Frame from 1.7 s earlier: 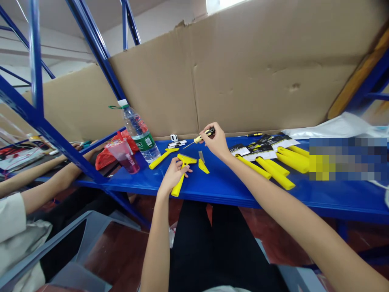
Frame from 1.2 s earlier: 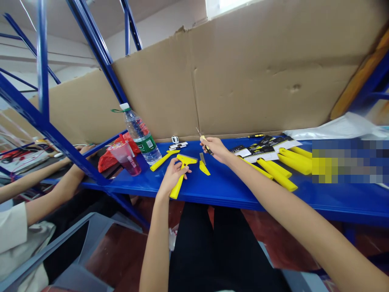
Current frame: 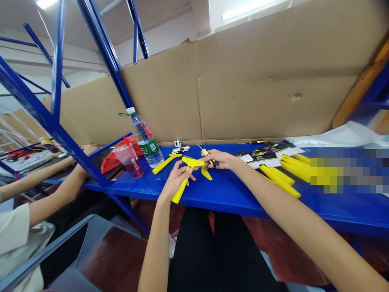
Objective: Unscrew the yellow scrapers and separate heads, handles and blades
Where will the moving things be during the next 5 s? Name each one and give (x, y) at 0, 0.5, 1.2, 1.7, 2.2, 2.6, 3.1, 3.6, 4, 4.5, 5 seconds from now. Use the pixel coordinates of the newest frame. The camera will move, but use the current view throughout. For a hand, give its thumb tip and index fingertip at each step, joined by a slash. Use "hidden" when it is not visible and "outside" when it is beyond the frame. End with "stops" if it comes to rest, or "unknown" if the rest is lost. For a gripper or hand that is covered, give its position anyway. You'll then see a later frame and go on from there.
black and yellow screwdriver: (207, 156) (208, 156) (207, 156) (207, 155) (209, 150) (215, 148) (219, 144) (219, 142) (218, 142) (218, 143) (216, 148)
yellow scraper: (185, 180) (185, 182) (185, 182) (185, 182) (183, 178) (181, 159) (191, 157) (196, 149) (194, 151) (185, 153) (176, 160)
metal scraper blade: hidden hidden hidden hidden (196, 150) (205, 150) hidden hidden hidden hidden (202, 151)
left hand: (194, 168)/(188, 162) (195, 171)/(191, 170) (196, 171)/(192, 170) (196, 171)/(191, 170) (193, 168)/(188, 164) (191, 149)/(186, 150) (200, 149)/(201, 152) (201, 153)/(203, 151) (201, 153)/(201, 155) (196, 150)/(196, 149) (181, 162)/(183, 155)
right hand: (195, 162)/(202, 155) (197, 165)/(203, 157) (202, 166)/(204, 158) (201, 165)/(203, 156) (198, 159)/(206, 151) (208, 158)/(212, 151) (206, 142)/(210, 146) (205, 146)/(215, 144) (204, 149)/(214, 144) (205, 151)/(214, 147) (213, 155)/(214, 152)

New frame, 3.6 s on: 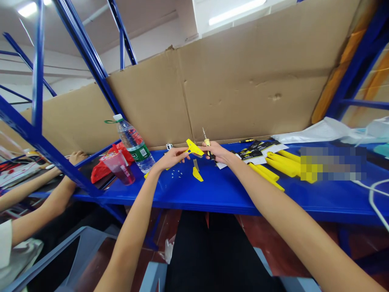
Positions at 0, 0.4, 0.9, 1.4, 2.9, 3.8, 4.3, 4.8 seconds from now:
black and yellow screwdriver: (207, 144) (207, 144) (208, 145) (207, 149) (200, 149) (225, 154) (186, 158) (189, 130)
yellow scraper: (185, 152) (184, 154) (176, 156) (167, 164) (162, 158) (154, 171) stops
yellow scraper: (249, 175) (249, 175) (249, 175) (249, 175) (249, 175) (232, 169) (164, 169) (160, 158)
black and white card sleeve: (232, 157) (232, 157) (232, 157) (232, 157) (232, 157) (212, 156) (165, 155) (171, 164)
left hand: (190, 155)/(193, 154) (191, 156)/(191, 158) (186, 153)/(186, 152) (173, 166)/(174, 159) (162, 160)/(163, 159) (174, 171)/(176, 168) (179, 181)/(184, 175) (174, 177)/(173, 166)
right hand: (194, 149)/(204, 146) (193, 151)/(204, 146) (195, 154)/(204, 149) (204, 157)/(205, 154) (193, 151)/(197, 153) (220, 161)/(222, 159) (164, 162)/(179, 147) (167, 138)/(187, 132)

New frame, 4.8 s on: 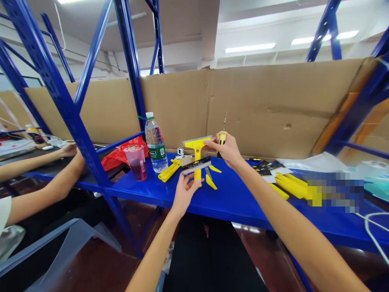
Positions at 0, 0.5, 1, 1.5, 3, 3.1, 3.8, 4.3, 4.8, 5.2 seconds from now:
black and yellow screwdriver: (222, 139) (226, 146) (251, 143) (222, 150) (210, 151) (209, 152) (208, 157) (197, 149) (203, 149) (202, 151)
yellow scraper: (198, 158) (208, 155) (228, 139) (203, 164) (188, 182) (188, 181) (187, 182) (184, 178) (188, 174) (193, 174)
black and white card sleeve: (196, 166) (204, 172) (186, 151) (184, 155) stops
left hand: (199, 179)/(194, 169) (199, 168)/(196, 174) (184, 150)/(179, 146) (197, 155)/(200, 156) (194, 176)/(191, 166) (193, 176)/(191, 166) (193, 178)/(192, 169) (191, 176)/(191, 171) (193, 173)/(192, 171) (195, 174)/(193, 171)
right hand: (204, 142)/(217, 140) (211, 141)/(222, 144) (240, 133)/(247, 141) (209, 149)/(217, 150) (204, 153)/(209, 142) (204, 153)/(209, 142) (201, 155)/(206, 156) (191, 151)/(189, 148) (198, 147)/(196, 147) (201, 153)/(196, 151)

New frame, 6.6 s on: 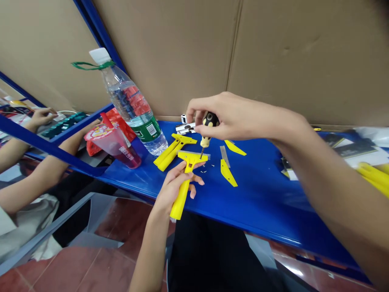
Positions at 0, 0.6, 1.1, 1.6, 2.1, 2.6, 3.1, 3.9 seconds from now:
black and yellow screwdriver: (208, 128) (213, 130) (214, 132) (215, 130) (210, 127) (205, 133) (204, 137) (196, 146)
left hand: (196, 172)/(199, 162) (193, 171)/(192, 161) (192, 172)/(193, 162) (193, 173)/(192, 163) (192, 173)/(192, 156) (195, 175)/(193, 155) (199, 178)/(196, 158) (199, 180)/(193, 163)
right hand: (197, 133)/(188, 128) (202, 139)/(200, 134) (206, 139)/(200, 132) (207, 138)/(201, 129) (199, 138)/(206, 131) (196, 140)/(200, 136) (196, 148)/(193, 140) (180, 153)/(184, 134)

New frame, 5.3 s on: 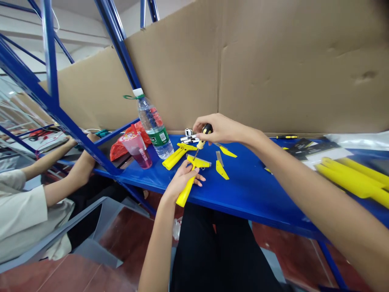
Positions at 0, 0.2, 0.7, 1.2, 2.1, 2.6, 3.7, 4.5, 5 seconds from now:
black and yellow screwdriver: (204, 136) (199, 137) (201, 134) (200, 134) (201, 134) (199, 134) (201, 137) (231, 141) (226, 145)
yellow scraper: (189, 182) (188, 181) (189, 179) (189, 177) (189, 178) (188, 178) (188, 179) (195, 157) (202, 157)
left hand: (203, 167)/(197, 163) (202, 166)/(197, 163) (200, 164)/(197, 160) (200, 163)/(196, 158) (200, 164)/(196, 156) (200, 164)/(197, 155) (200, 164)/(194, 160) (200, 160)/(202, 151) (199, 162)/(205, 157)
right hand: (193, 139)/(198, 136) (190, 140)/(198, 140) (196, 138)/(194, 133) (195, 140)/(191, 132) (193, 140)/(192, 134) (195, 139)/(191, 135) (196, 145)/(196, 139) (227, 138)/(231, 146) (221, 143)/(224, 150)

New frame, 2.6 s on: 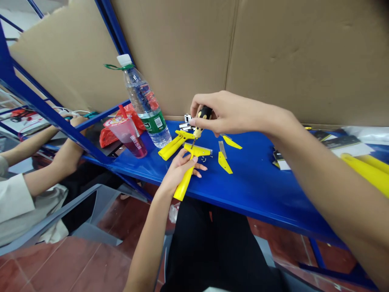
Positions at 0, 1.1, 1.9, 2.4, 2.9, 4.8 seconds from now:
black and yellow screwdriver: (201, 121) (203, 125) (238, 130) (231, 135) (236, 127) (330, 178)
yellow scraper: (187, 174) (187, 174) (193, 146) (198, 146) (190, 137) (171, 144)
yellow scraper: hidden hidden (339, 192) (339, 192) (339, 192) (324, 179)
black and white card sleeve: hidden hidden (303, 157) (303, 157) (303, 157) (293, 159)
left hand: (201, 157)/(197, 146) (200, 156)/(194, 152) (200, 152)/(203, 141) (199, 153)/(206, 147) (200, 138)/(200, 131) unknown
right hand: (196, 127)/(191, 122) (197, 134)/(197, 127) (234, 127)/(236, 136) (227, 132)/(228, 141) (234, 122)/(233, 134) (319, 182)/(327, 175)

